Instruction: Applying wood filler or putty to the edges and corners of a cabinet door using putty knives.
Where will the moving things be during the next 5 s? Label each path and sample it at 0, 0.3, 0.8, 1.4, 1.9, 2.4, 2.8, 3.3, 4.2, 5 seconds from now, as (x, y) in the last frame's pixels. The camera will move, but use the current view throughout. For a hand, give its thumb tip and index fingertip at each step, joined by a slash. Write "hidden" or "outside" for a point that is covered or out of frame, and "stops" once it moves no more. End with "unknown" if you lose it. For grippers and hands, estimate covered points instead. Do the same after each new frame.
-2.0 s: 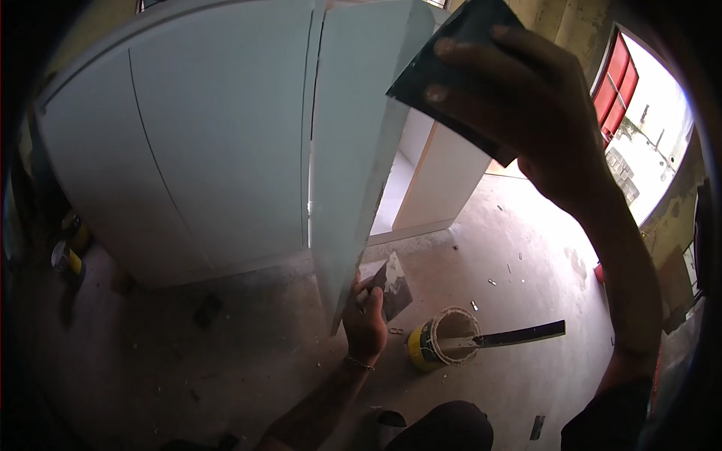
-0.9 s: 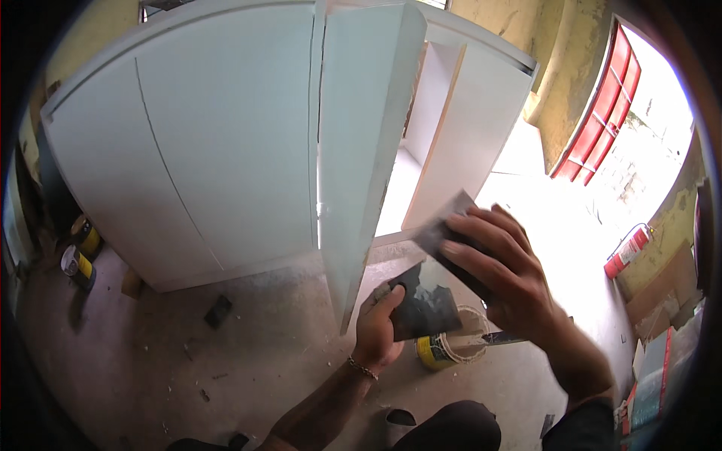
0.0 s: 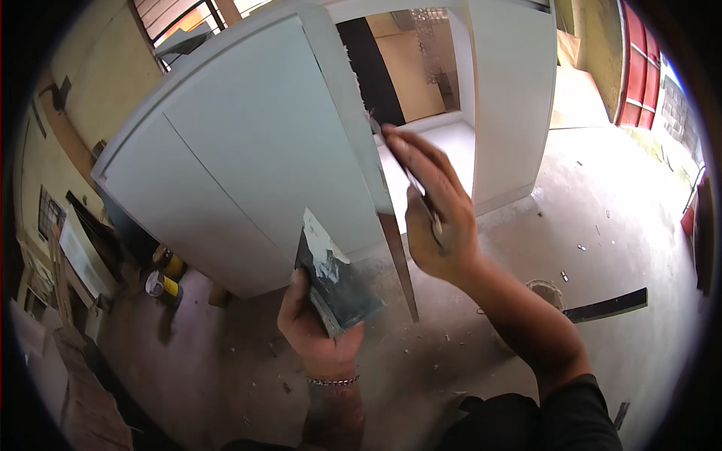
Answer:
putty knife with crusted grip: (333, 282) (343, 277) (410, 310) (391, 297) (432, 331) (450, 298) stops
dark steel putty knife: (408, 175) (373, 63) (472, 306) (466, 255) (470, 202) (461, 178) (447, 156) (456, 188) (455, 219) (449, 169)
left hand: (290, 274)/(307, 246) (299, 272)/(314, 247) (376, 280)/(402, 260) (380, 270)/(398, 260) (428, 319)/(449, 298) (443, 287)/(441, 264) (445, 284)/(442, 262) (445, 283)/(440, 256) (444, 284)/(448, 275) (445, 287)/(442, 265)
right hand: (398, 192)/(388, 136) (393, 87)/(358, 12) (476, 274)/(449, 259) (486, 298)/(467, 280) (483, 247)/(445, 230) (469, 214)/(441, 206) (462, 196)/(428, 180) (457, 228)/(429, 218) (458, 253)/(434, 245) (459, 196)/(425, 182)

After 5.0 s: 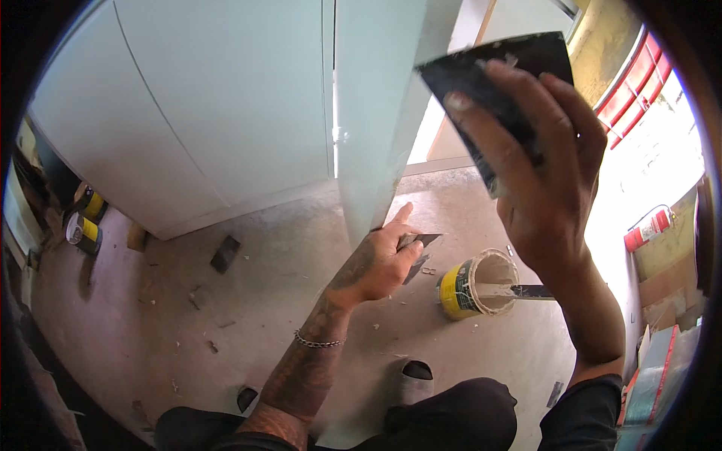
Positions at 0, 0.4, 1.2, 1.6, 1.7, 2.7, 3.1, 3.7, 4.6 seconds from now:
putty knife with crusted grip: (417, 254) (418, 252) (370, 283) (334, 266) (322, 277) (402, 273) (381, 261) (359, 294) (386, 278)
dark steel putty knife: (496, 104) (462, 169) (450, 175) (417, 245) (409, 244) (497, 281) (489, 243) (450, 240) (442, 201)
left hand: (415, 242)/(408, 216) (419, 244)/(416, 234) (357, 250)/(374, 242) (283, 235)/(326, 206) (259, 243)/(316, 207) (349, 230)/(374, 211) (357, 222)/(376, 214) (357, 264)/(369, 260) (386, 258)/(391, 247)
right hand: (491, 139)/(467, 107) (458, 210)/(440, 191) (447, 220)/(423, 204) (417, 290)/(414, 271) (413, 282)/(404, 261) (519, 239)/(490, 230) (502, 257)/(500, 232) (459, 257)/(438, 234) (430, 231)/(414, 210)

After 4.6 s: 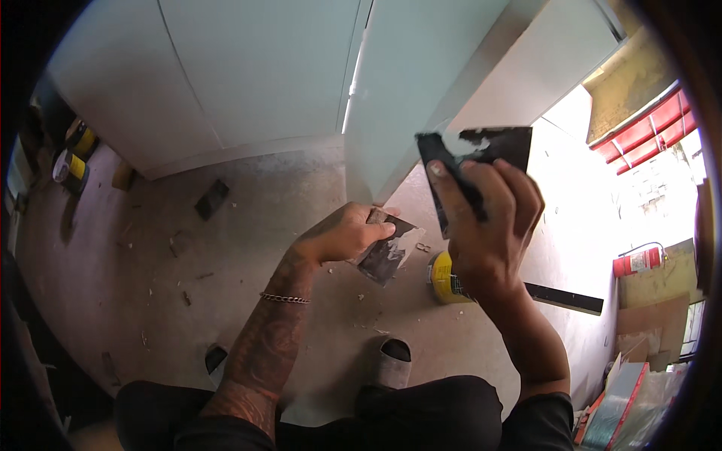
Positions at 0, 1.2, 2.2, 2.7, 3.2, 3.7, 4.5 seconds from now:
dark steel putty knife: (474, 171) (453, 205) (455, 195) (470, 181) (431, 196) (449, 187) (441, 221)
left hand: (391, 224)/(396, 215) (396, 225)/(400, 215) (395, 226)/(398, 216) (393, 225)/(396, 214) (391, 232)/(389, 228) stops
right hand: (453, 202)/(444, 174) (436, 230)/(424, 205) (441, 221)/(425, 193) (457, 212)/(439, 175) (416, 222)/(405, 199) (426, 213)/(416, 188) (422, 237)/(414, 213)

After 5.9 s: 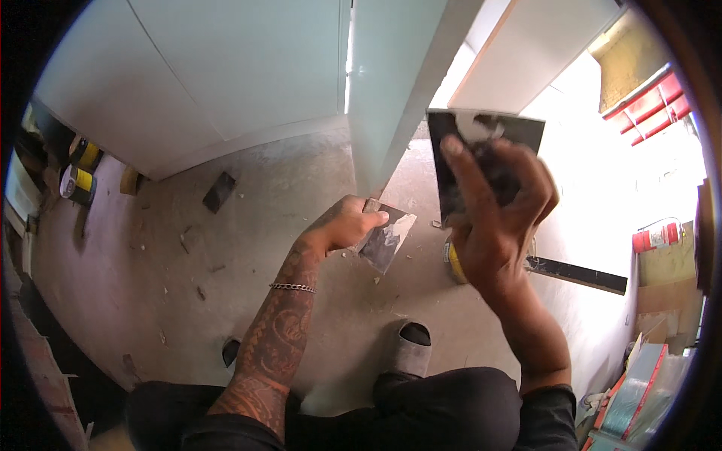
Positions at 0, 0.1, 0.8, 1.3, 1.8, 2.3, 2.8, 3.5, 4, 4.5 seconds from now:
putty knife with crusted grip: (382, 237) (382, 236) (419, 228) (277, 210) (286, 204) (427, 192) (497, 220) (508, 182) (522, 177) (495, 185)
dark steel putty knife: (482, 160) (478, 138) (451, 261) (385, 191) (527, 171) (476, 247) (584, 228) (574, 264) (597, 283) (555, 253)
left hand: (382, 214)/(388, 210) (381, 214)/(387, 208) (392, 189)/(415, 193) (228, 155)/(305, 124) (248, 146)/(285, 145) (434, 193)/(429, 140) (467, 174)/(479, 176) (473, 170)/(468, 161) (496, 181)/(477, 169) (498, 195)/(489, 163)
right hand: (473, 196)/(446, 152) (472, 177)/(441, 133) (432, 277)/(448, 251) (377, 207)/(391, 173) (499, 152)/(527, 107) (505, 211)/(472, 189) (620, 244)/(611, 232) (609, 278)/(597, 273) (609, 283)/(611, 242) (575, 250)/(578, 246)

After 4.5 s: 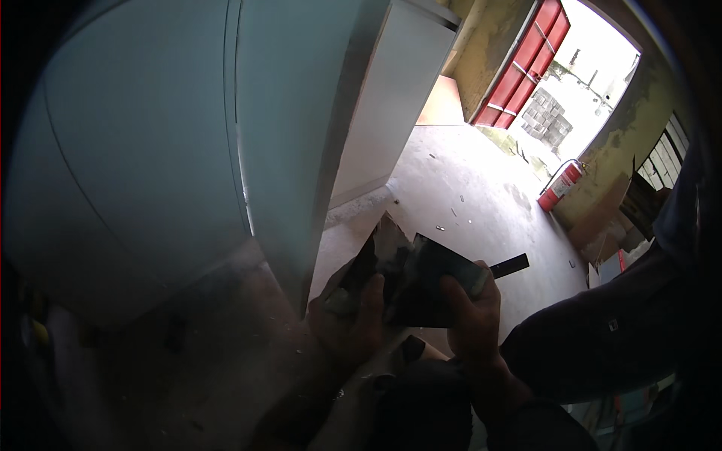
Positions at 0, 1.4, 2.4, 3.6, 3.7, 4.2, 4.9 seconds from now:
putty knife with crusted grip: (372, 271) (337, 321) (347, 328) (378, 340) (377, 338) (369, 335) (353, 335)
dark steel putty knife: (434, 284) (396, 338) (363, 320) (371, 331) (360, 327) (372, 347) (360, 340)
left hand: (376, 276)/(364, 258) (333, 309)/(335, 306) (349, 328)/(346, 309) (367, 352)/(380, 335) (371, 352)/(384, 333) (362, 335)/(365, 317) (349, 336)/(353, 317)
right hand: (446, 276)/(449, 271) (392, 348)/(386, 330) (368, 323)/(363, 323) (371, 336)/(366, 344) (361, 334)/(355, 341) (362, 345)/(363, 356) (356, 335)/(358, 349)

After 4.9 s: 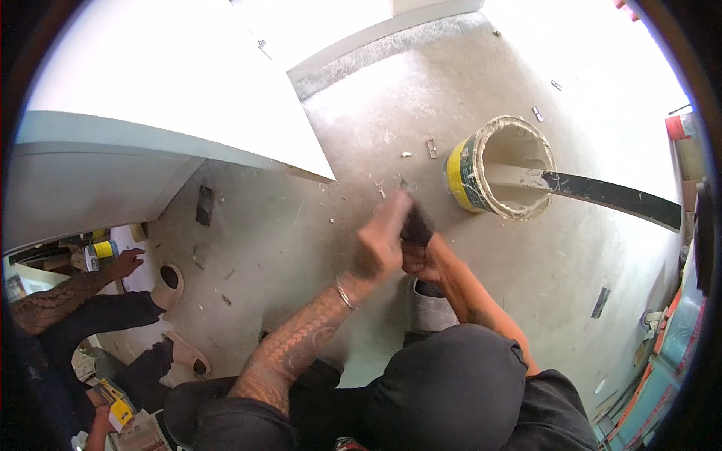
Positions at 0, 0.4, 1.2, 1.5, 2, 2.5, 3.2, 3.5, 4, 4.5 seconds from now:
putty knife with crusted grip: (400, 216) (390, 220) (374, 208) (403, 223) (444, 232) (461, 243) (481, 256) (464, 175) (478, 184) (469, 161)
dark steel putty knife: (416, 220) (421, 194) (451, 245) (432, 190) (534, 268) (551, 240) (661, 275) hidden (659, 335) (693, 296)
long black stirring stick: (587, 188) (587, 188) (587, 188) (587, 188) (587, 188) (590, 181) (646, 195) (664, 224) (649, 229) (661, 203)
left hand: (396, 217)/(405, 190) (382, 236)/(395, 211) (373, 190)/(375, 202) (392, 207)/(396, 223) (440, 215)/(429, 208) (478, 241)/(471, 228) (483, 240)/(482, 224) (453, 159)/(451, 157) (466, 163)/(463, 146) (431, 144)/(440, 133)
right hand: (412, 212)/(411, 233) (437, 187)/(436, 182) (450, 243)/(456, 227) (427, 202)/(430, 193) (553, 249)/(551, 241) (572, 181)/(569, 162) unknown

